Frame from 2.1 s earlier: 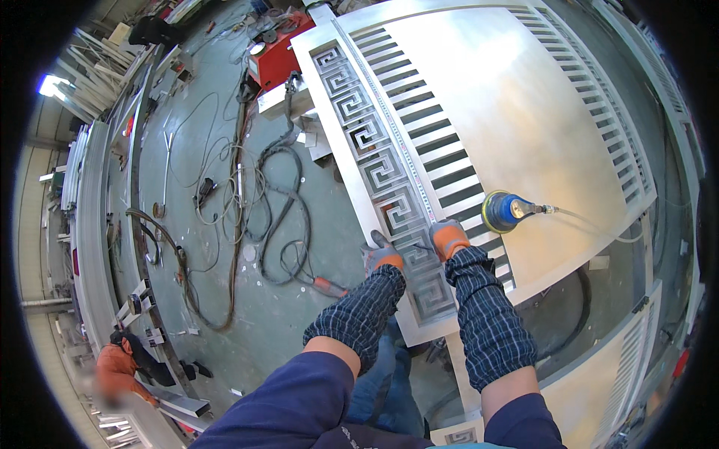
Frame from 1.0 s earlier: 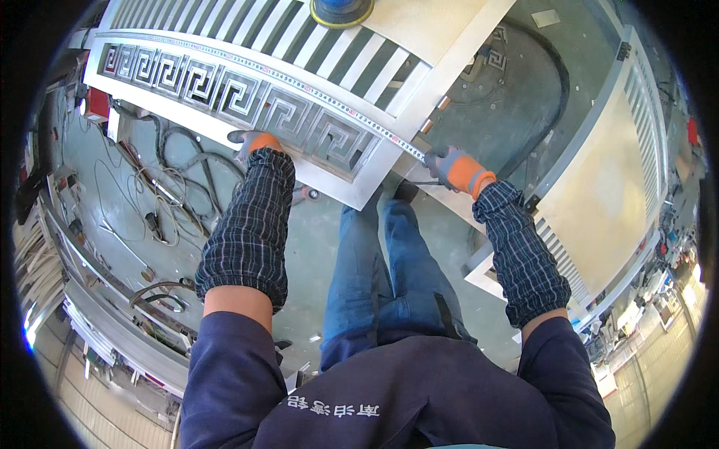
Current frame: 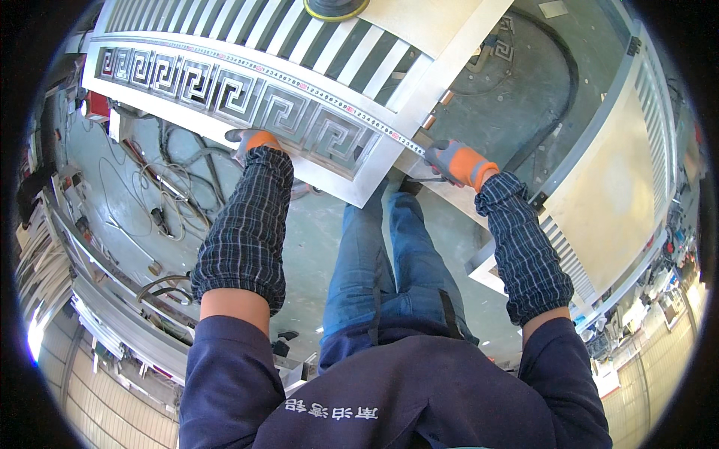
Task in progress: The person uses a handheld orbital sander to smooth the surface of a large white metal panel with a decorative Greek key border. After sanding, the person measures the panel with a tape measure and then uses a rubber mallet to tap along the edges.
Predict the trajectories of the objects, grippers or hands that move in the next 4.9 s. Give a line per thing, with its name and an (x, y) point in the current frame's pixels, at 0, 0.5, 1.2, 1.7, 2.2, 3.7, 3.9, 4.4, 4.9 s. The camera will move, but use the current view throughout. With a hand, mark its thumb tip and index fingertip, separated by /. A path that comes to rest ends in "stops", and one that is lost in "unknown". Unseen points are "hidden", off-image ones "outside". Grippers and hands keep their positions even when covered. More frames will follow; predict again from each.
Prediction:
red tape measure: (433, 156) (435, 155) (435, 154) (434, 157) (456, 100) (507, 1) (516, 9) (542, 19) (542, 7)
left hand: (267, 145)/(252, 138) (269, 146)/(252, 134) (266, 142)/(249, 136) (274, 144)/(261, 138) (236, 134)/(229, 151) (438, 89)/(433, 69) (432, 85)/(428, 69) (438, 86)/(421, 60) (433, 88)/(412, 62)
right hand: (431, 154)/(438, 168) (433, 157)/(440, 167) (435, 154)/(441, 165) (433, 155)/(439, 156) (452, 93)/(448, 95) outside/(508, 4) (511, 3)/(511, 7) (541, 15)/(540, 20) (542, 3)/(544, 9)

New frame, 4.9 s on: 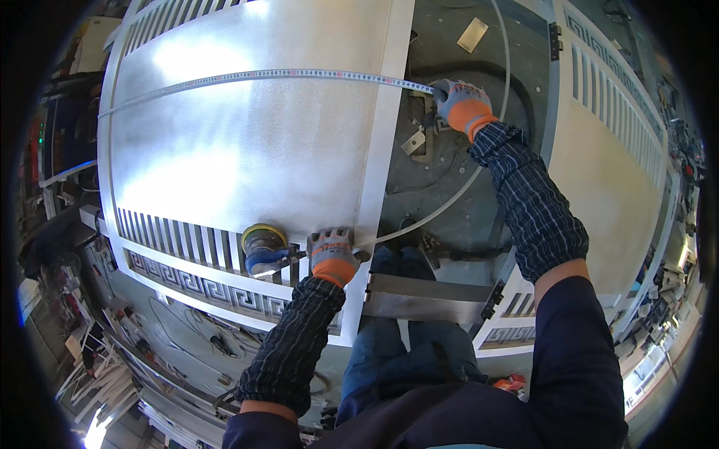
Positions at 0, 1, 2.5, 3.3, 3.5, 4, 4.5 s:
red tape measure: (439, 93) (440, 93) (407, 212) (472, 273) (455, 278) (392, 291) (382, 283)
blue and yellow orbital sander: (265, 250) (265, 250) (265, 250) (266, 241) (269, 250) (341, 300) (337, 313)
left hand: (367, 258)/(347, 238) (365, 259)/(347, 236) (345, 247)/(334, 218) (282, 235)/(267, 219) (284, 246)/(272, 238) (354, 297)/(340, 279) (272, 222)/(294, 224)
right hand: (436, 92)/(444, 91) (437, 92)/(446, 86) (405, 212)/(409, 201) (464, 250)/(461, 245) (442, 257)/(441, 249) (375, 273)/(378, 269) (369, 263)/(372, 266)

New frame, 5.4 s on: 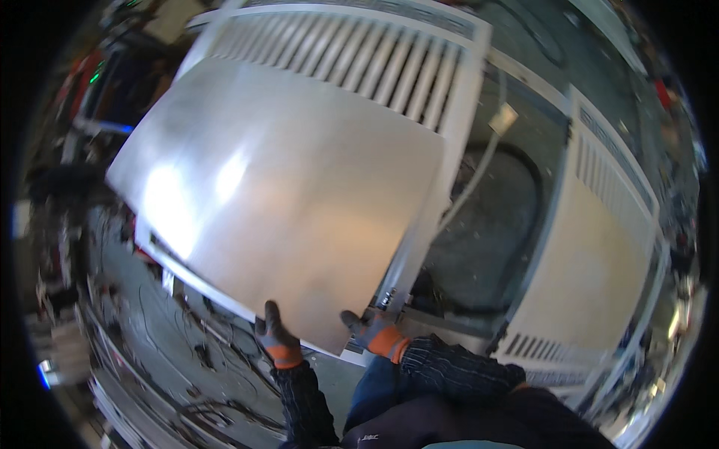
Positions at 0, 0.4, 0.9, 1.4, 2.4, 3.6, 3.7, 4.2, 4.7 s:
red tape measure: hidden hidden hidden hidden hidden outside (347, 444) (325, 423) (319, 415)
plain metal sheet: (281, 191) (277, 211) (246, 226) (240, 220) (207, 176) stops
orange rubber mallet: hidden hidden hidden hidden hidden (300, 283) (300, 283) (300, 283) (314, 305)
left hand: (270, 305)/(272, 296) (260, 339)/(263, 328) (251, 339)/(249, 329) (212, 320)/(219, 311) (335, 417)/(336, 414) (348, 448)/(344, 437) (343, 440)/(339, 432) (329, 421)/(321, 417) (322, 413)/(316, 409)
right hand: (342, 314)/(347, 311) (332, 350)/(335, 343) (315, 360)/(322, 356) (374, 350)/(375, 354) (485, 355)/(497, 351) outside/(357, 436) (370, 428)/(375, 417) (341, 311)/(345, 300) (337, 319)/(338, 310)

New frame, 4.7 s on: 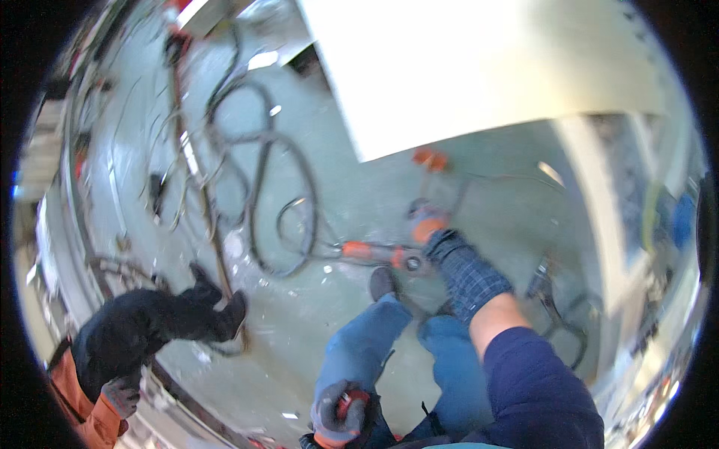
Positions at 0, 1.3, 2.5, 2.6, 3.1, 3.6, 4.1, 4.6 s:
red tape measure: (349, 404) outside hidden (664, 76) (643, 47) (626, 44) outside outside
orange rubber mallet: (429, 168) (607, 424) (622, 401) (624, 402) (613, 430) hidden hidden hidden
left hand: (357, 401)/(347, 387) (438, 428)/(438, 415) (655, 96)/(647, 78) (650, 85)/(642, 69) (632, 54)/(623, 41) (616, 40)/(606, 37) outside (688, 174)/(666, 133)
right hand: (422, 222)/(426, 210) (559, 421)/(559, 413) (583, 431)/(581, 422) (587, 433)/(584, 424) outside unknown

